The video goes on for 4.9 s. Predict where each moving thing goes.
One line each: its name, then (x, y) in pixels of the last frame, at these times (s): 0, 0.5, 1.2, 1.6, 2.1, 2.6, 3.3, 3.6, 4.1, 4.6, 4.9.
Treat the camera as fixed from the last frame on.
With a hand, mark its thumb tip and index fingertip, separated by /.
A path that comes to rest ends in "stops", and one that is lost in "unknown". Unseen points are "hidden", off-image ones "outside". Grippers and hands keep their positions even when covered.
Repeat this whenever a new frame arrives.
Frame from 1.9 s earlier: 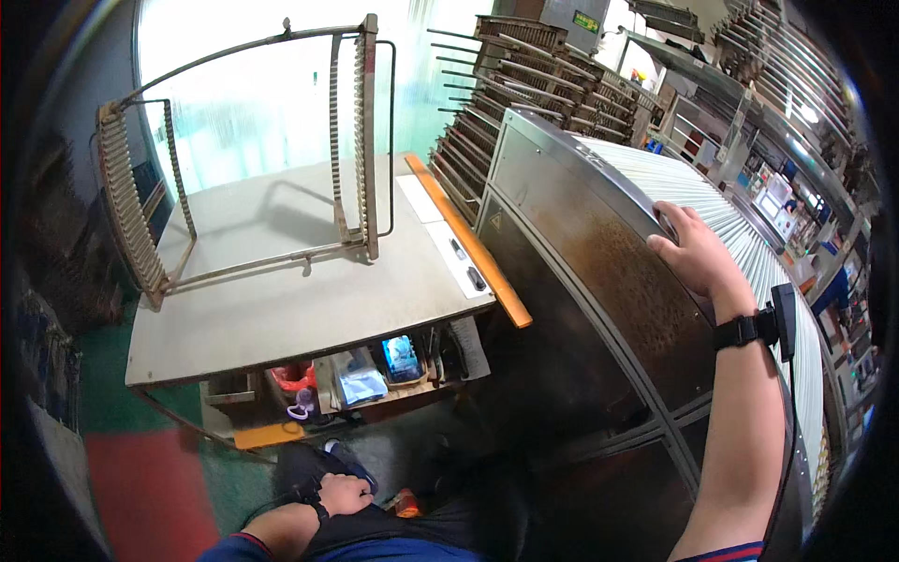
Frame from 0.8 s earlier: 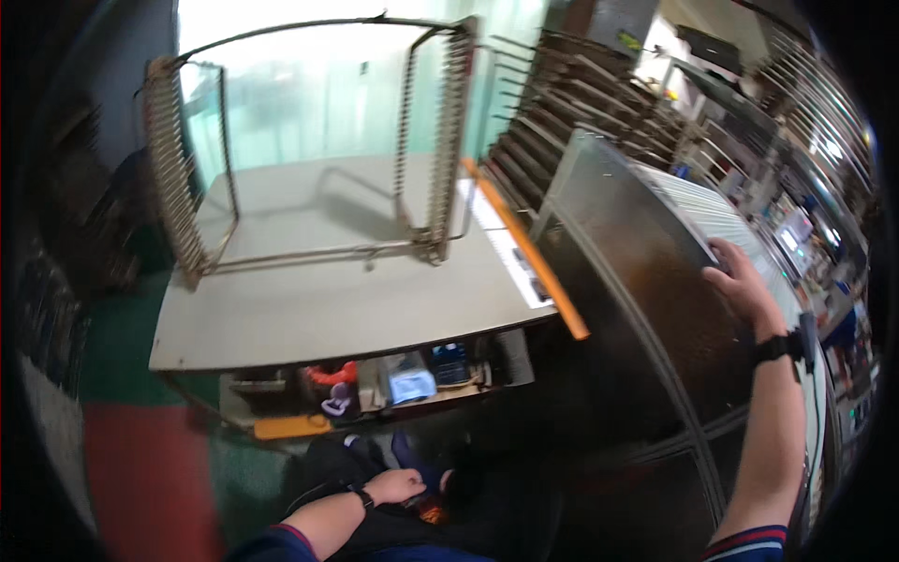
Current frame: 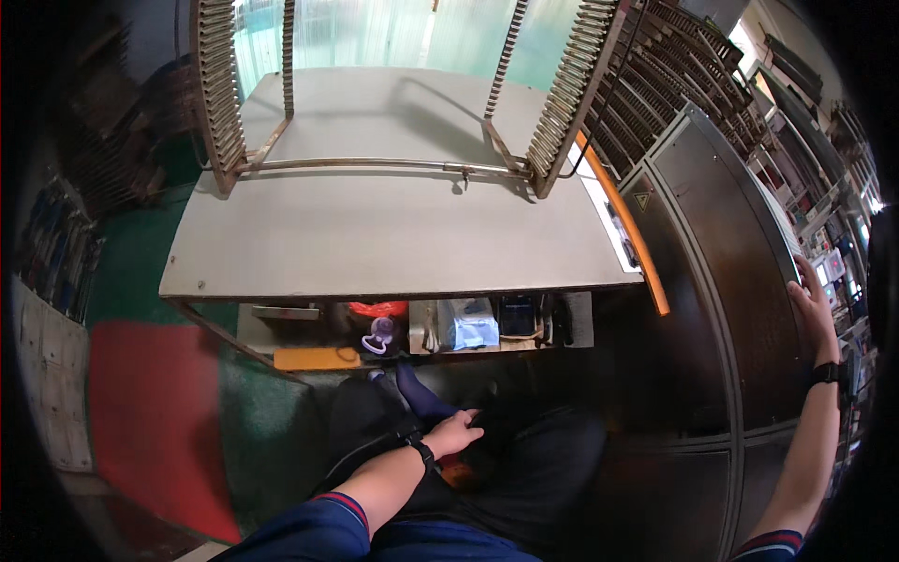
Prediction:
left hand: (480, 431)/(475, 417) (490, 427)/(482, 420) (437, 427)/(440, 414) (419, 399)/(419, 396) (399, 400)/(400, 396) (303, 378)/(303, 372) (406, 409)/(394, 394) (399, 407)/(385, 401) (381, 392)/(375, 393) (360, 397)/(346, 383) (347, 393)/(335, 382)
right hand: (794, 283)/(796, 256) (794, 285)/(798, 257) (792, 284)/(797, 256) (793, 286)/(799, 257) (788, 286)/(795, 257) (782, 278)/(788, 249) (590, 395)/(576, 370) (435, 404)/(425, 383) (424, 400)/(430, 372) (387, 402)/(409, 370) (384, 397)/(410, 398)

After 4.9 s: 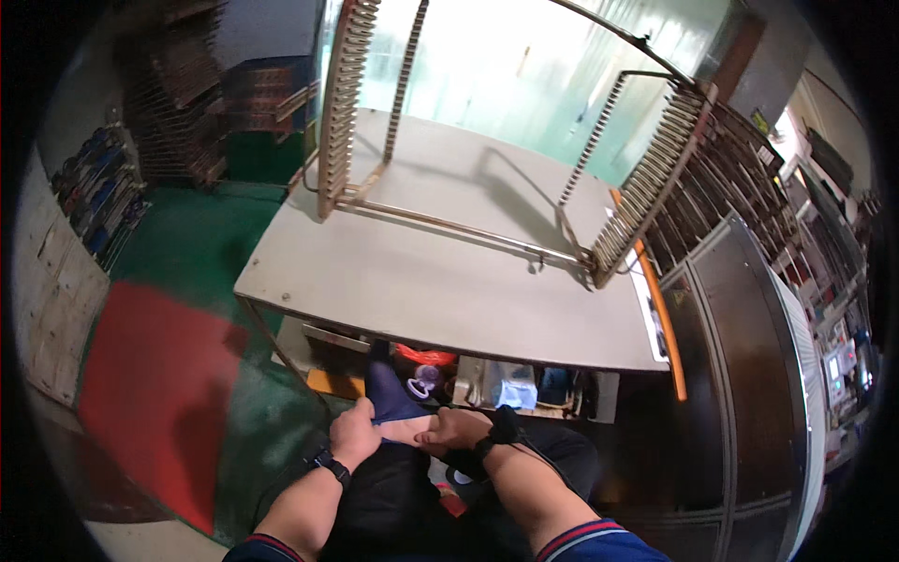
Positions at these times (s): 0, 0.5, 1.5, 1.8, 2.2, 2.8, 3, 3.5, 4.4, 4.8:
left hand: (379, 427)/(370, 414) (368, 431)/(366, 422) (351, 419)/(347, 408) (340, 394)/(345, 390) (377, 420)/(373, 410) (371, 383)/(363, 364) (356, 389)/(360, 373) (343, 392)/(347, 377) (349, 410)/(356, 398) (359, 428)/(364, 421)
right hand: (417, 438)/(438, 443) (424, 453)/(457, 428) (417, 450)/(437, 454) (405, 438)/(419, 417) (383, 407)/(395, 360) (401, 386)/(395, 366) (397, 387)/(391, 367) (362, 400)/(354, 392) (390, 439)/(387, 431) (384, 433)/(386, 427)

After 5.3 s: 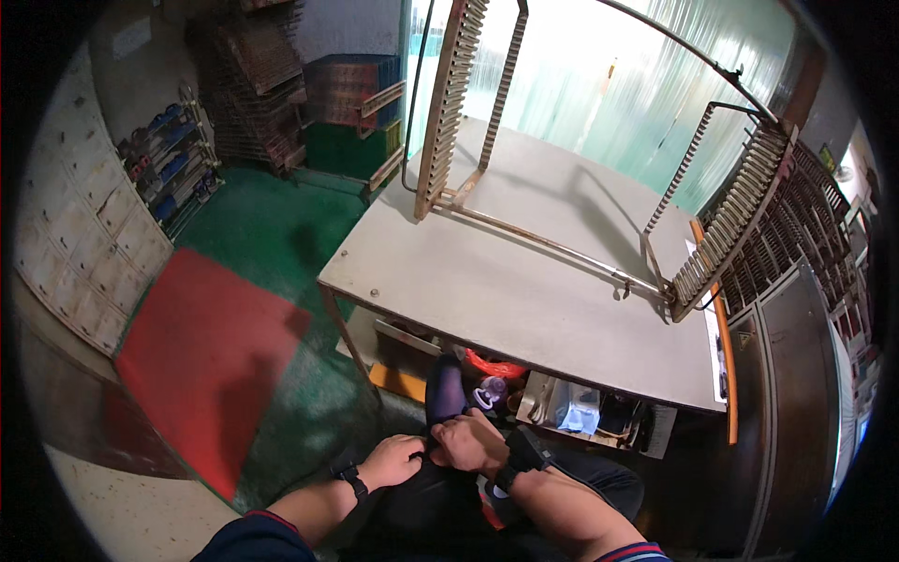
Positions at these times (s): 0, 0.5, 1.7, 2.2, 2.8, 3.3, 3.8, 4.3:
left hand: (418, 458)/(423, 448) (423, 464)/(427, 450) (429, 471)/(421, 466) (451, 458)/(446, 454) (452, 493)/(451, 489) (441, 484)/(440, 482) (450, 486)/(446, 483) (461, 500)/(460, 488)
right hand: (436, 455)/(443, 439) (443, 459)/(442, 455) (445, 455)/(444, 447) (455, 463)/(453, 456) (456, 466)/(455, 463) (444, 456)/(446, 453) (450, 441)/(452, 433) (491, 440)/(497, 446)

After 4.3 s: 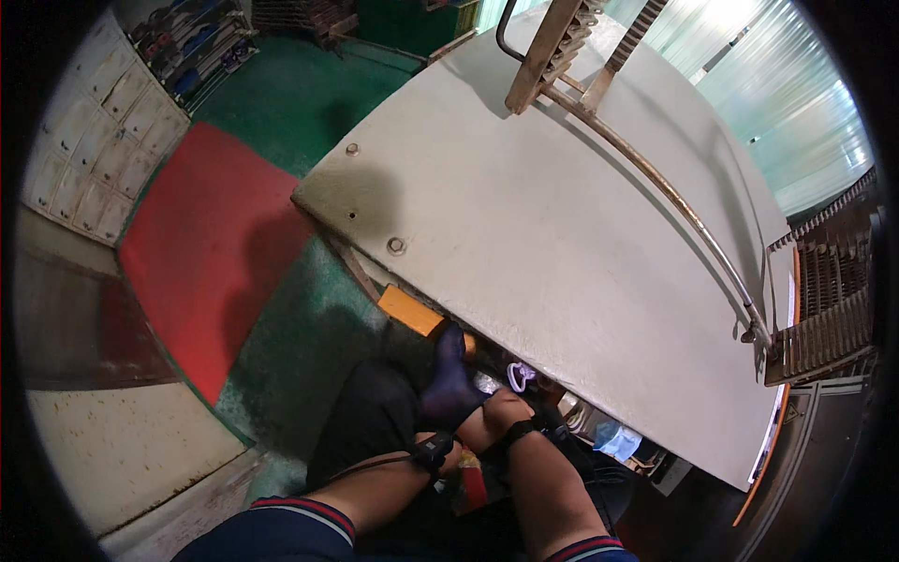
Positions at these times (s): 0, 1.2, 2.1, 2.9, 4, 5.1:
left hand: (447, 468)/(449, 451) (447, 475)/(441, 469) (442, 473)/(438, 471) (436, 490)/(418, 479) (428, 466)/(423, 451) (438, 456)/(436, 448)
right hand: (496, 398)/(501, 403) (487, 416)/(491, 410) (486, 414)/(492, 408) (610, 526)/(609, 516) unknown

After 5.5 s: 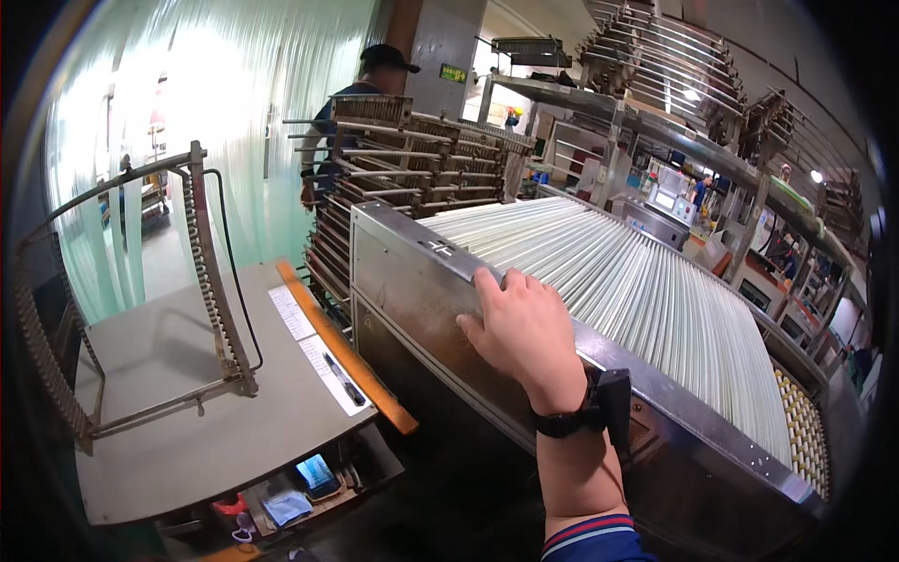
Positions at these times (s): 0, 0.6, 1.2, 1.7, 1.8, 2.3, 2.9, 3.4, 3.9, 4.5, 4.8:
right hand: (471, 319)/(493, 288) (472, 324)/(487, 283) (480, 310)/(488, 268) stops

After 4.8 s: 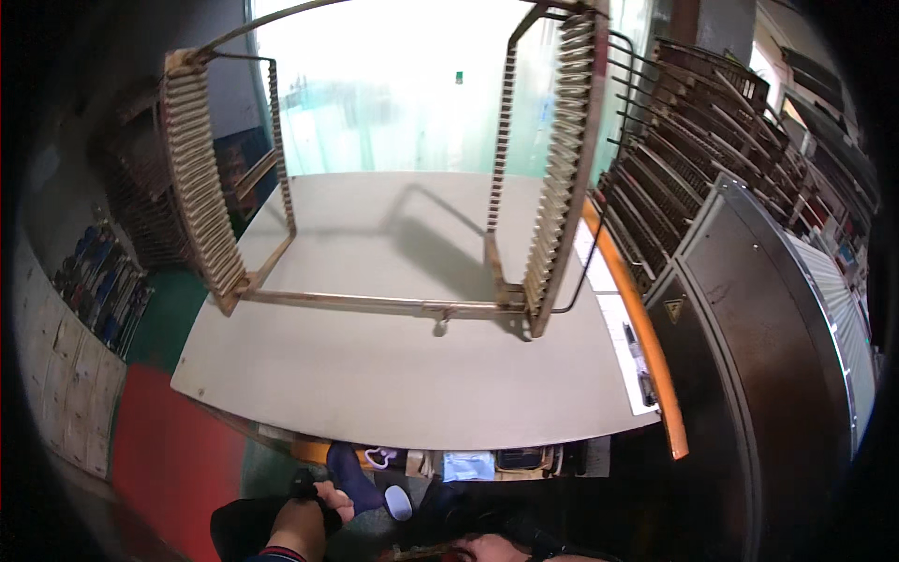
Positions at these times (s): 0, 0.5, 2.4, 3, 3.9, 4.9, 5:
orange stool: (441, 555) outside hidden hidden hidden hidden hidden
left hand: (350, 503)/(333, 485) (351, 518)/(332, 501) (417, 552)/(424, 530) (476, 561)/(471, 526) (489, 536)/(495, 510) (478, 536)/(505, 507) (478, 542)/(508, 505)
right hand: (461, 556)/(460, 550) (467, 551)/(466, 547) (533, 501)/(530, 500) (589, 489)/(564, 492) (584, 507)/(584, 503) (506, 536)/(514, 536) (517, 537)/(525, 533)

